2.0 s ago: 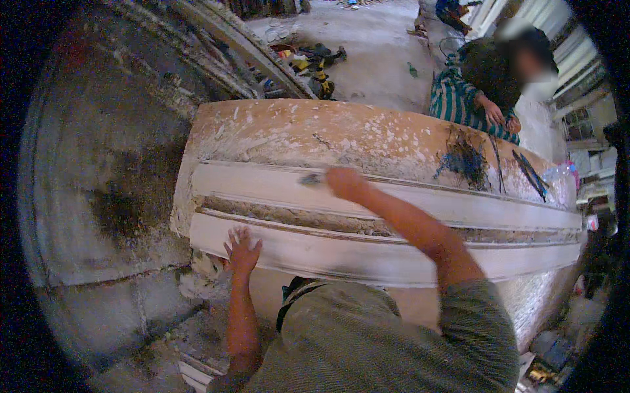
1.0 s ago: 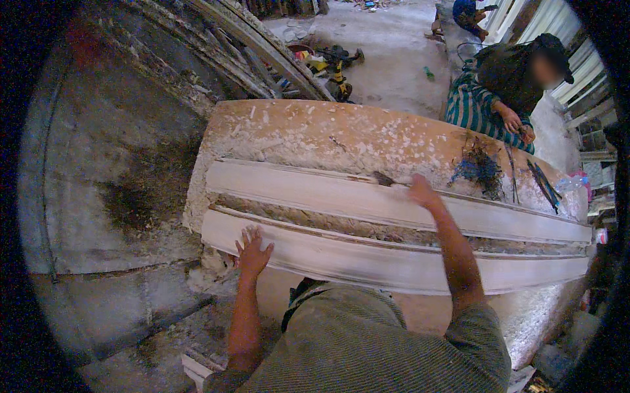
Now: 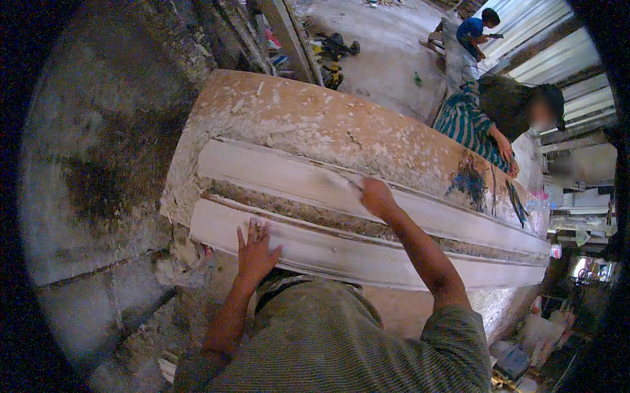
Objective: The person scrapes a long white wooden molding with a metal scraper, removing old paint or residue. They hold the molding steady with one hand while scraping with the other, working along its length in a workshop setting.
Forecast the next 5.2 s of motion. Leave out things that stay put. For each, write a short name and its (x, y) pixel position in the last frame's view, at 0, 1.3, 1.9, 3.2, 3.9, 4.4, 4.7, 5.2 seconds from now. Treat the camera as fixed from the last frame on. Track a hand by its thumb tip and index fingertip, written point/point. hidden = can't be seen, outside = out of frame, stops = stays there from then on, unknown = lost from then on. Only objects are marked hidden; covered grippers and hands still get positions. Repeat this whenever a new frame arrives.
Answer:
metal scraper: (343, 181) (309, 164) (343, 171) (217, 165) (210, 175) (291, 185) (225, 171) (200, 175)
left hand: (279, 247)/(265, 223) (255, 200)/(234, 179) (257, 204)/(237, 182) (230, 213)/(221, 202) (230, 215)/(221, 203) (231, 215)/(223, 203) (223, 216)/(215, 202) (197, 183)/(200, 169)
right hand: (364, 197)/(361, 188) (326, 174)/(322, 164) (348, 183)/(349, 178) (229, 177)/(233, 168) (227, 182)/(229, 175) (299, 197)/(305, 193) (231, 186)/(240, 175) (251, 216)/(258, 201)

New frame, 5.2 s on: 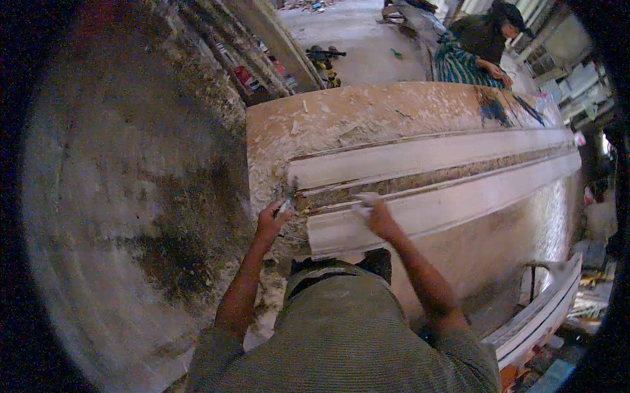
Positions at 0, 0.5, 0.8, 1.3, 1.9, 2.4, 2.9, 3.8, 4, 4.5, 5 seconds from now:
metal scraper: (285, 204) (326, 181) (369, 172) (391, 173) (288, 199) (320, 193) (425, 171) (433, 169) (379, 182) (483, 161) (449, 166)
left hand: (287, 211)/(282, 200) (322, 189)/(320, 186) (359, 178)/(355, 171) (383, 186)/(382, 175) (271, 207)/(276, 197) (306, 199)/(310, 187) (415, 178)/(414, 171) (433, 175)/(423, 171) (367, 191)/(374, 180) (473, 166)/(476, 159) (446, 174)/(443, 165)
right hand: (357, 213)/(357, 197) (454, 248)/(451, 244) (442, 227)/(438, 223) (444, 228)/(440, 226) (447, 243)/(443, 242) (427, 214)/(430, 205) (480, 191)/(480, 186) (482, 214)/(481, 209) (480, 231)/(480, 227) (497, 204)/(496, 198) (523, 203)/(522, 200)

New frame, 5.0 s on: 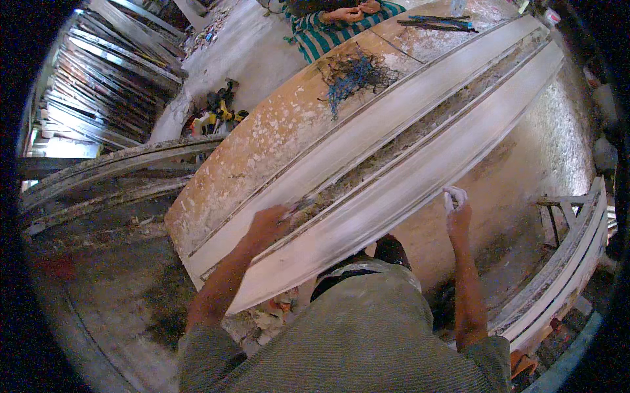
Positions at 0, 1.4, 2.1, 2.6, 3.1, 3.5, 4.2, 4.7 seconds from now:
metal scraper: (297, 206) (312, 198) (317, 184) (419, 108) (325, 175) (418, 108) (458, 81) (443, 81)
left hand: (290, 222)/(289, 210) (302, 214)/(304, 199) (318, 194)/(315, 193) (416, 119)/(409, 120) (321, 187)/(316, 191) (408, 122)/(401, 119) (451, 85)/(448, 81) (442, 87)/(434, 92)
right hand: (448, 195)/(447, 189) (412, 218)/(416, 205) (432, 159)/(435, 138) (435, 157)/(438, 138) (436, 155)/(442, 140) (448, 158)/(451, 144) (511, 145)/(511, 137) (525, 162)/(525, 158)

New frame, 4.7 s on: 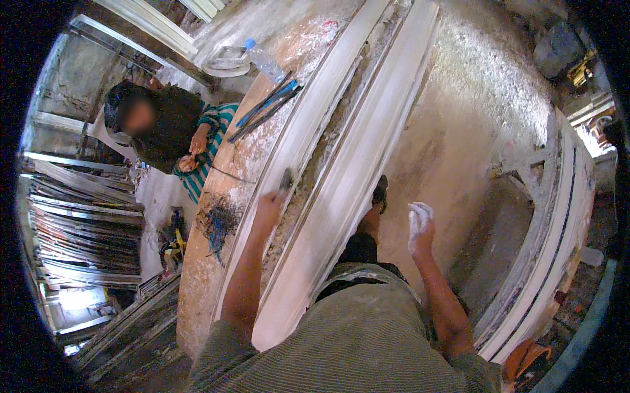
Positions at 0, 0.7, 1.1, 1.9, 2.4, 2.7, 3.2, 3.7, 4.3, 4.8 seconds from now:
metal scraper: (285, 184) (329, 109) (356, 72) (356, 71) (290, 190) (315, 133) (274, 221) (239, 321) (225, 355) (216, 368)
left hand: (283, 195)/(283, 200) (330, 121)/(328, 128) (358, 78)/(358, 88) (381, 205)/(369, 211) (420, 199)/(408, 206) (418, 241)/(408, 247) (382, 280)/(372, 281) (365, 351)/(366, 349) outside outside
right hand: (413, 213)/(412, 207) (448, 123)/(444, 120) (418, 93)/(413, 91) (369, 53)/(362, 56) (295, 174)/(290, 175) (320, 122)/(307, 124) (279, 204)/(267, 207) (240, 311)/(236, 311) (229, 353)/(226, 351) (218, 365)/(215, 363)

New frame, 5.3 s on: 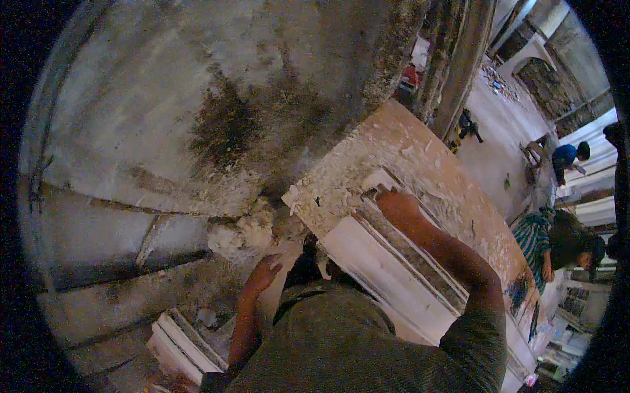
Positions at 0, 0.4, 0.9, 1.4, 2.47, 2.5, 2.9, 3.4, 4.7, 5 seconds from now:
metal scraper: (372, 195) (367, 200) (367, 195) (372, 182) (389, 175) (387, 175) (378, 180) (394, 167) stops
left hand: (281, 266)/(280, 257) (282, 255)/(281, 246) (278, 253)/(275, 244) (275, 252)/(273, 243) (275, 261)/(271, 252) stops
right hand: (387, 210)/(387, 206) (385, 213)/(385, 206) (381, 209)/(380, 204) (382, 186)/(384, 183) (406, 189)/(404, 181) (407, 188)/(405, 180) (398, 194)/(398, 187) (407, 178)/(412, 172) (405, 172)/(406, 163) (405, 171)/(406, 163)

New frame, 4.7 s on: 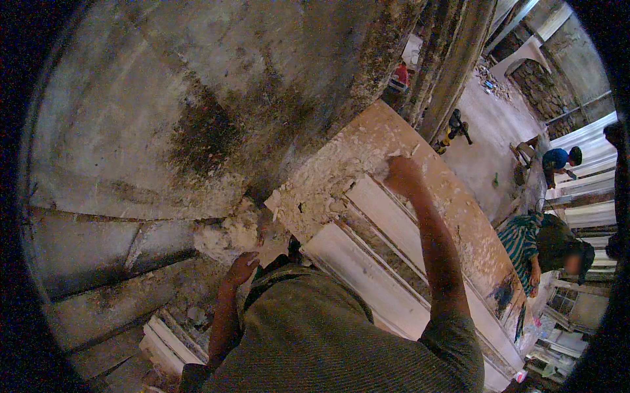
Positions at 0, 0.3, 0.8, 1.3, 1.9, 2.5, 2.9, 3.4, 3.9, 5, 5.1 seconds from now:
metal scraper: (380, 173) (378, 172) (377, 170) (376, 176) (364, 192) (380, 192) (381, 192) (374, 179) (361, 178) (352, 182) (355, 181)
left hand: (260, 261)/(258, 254) (261, 263)/(259, 255) (261, 264)/(260, 256) (261, 261)/(258, 254) (271, 244)/(270, 230) (347, 185)/(342, 173) (348, 187)/(339, 181) (361, 202)/(355, 181) (379, 220)/(364, 190) stops
right hand: (390, 178)/(391, 169) (389, 178)/(391, 169) (391, 174)/(394, 166) (382, 177)/(388, 171) (376, 201)/(383, 195) (384, 209)/(391, 204) (385, 206)/(388, 199) (384, 191)/(387, 189) (370, 164)/(371, 162) (352, 161)/(353, 160) (354, 160)/(355, 158)

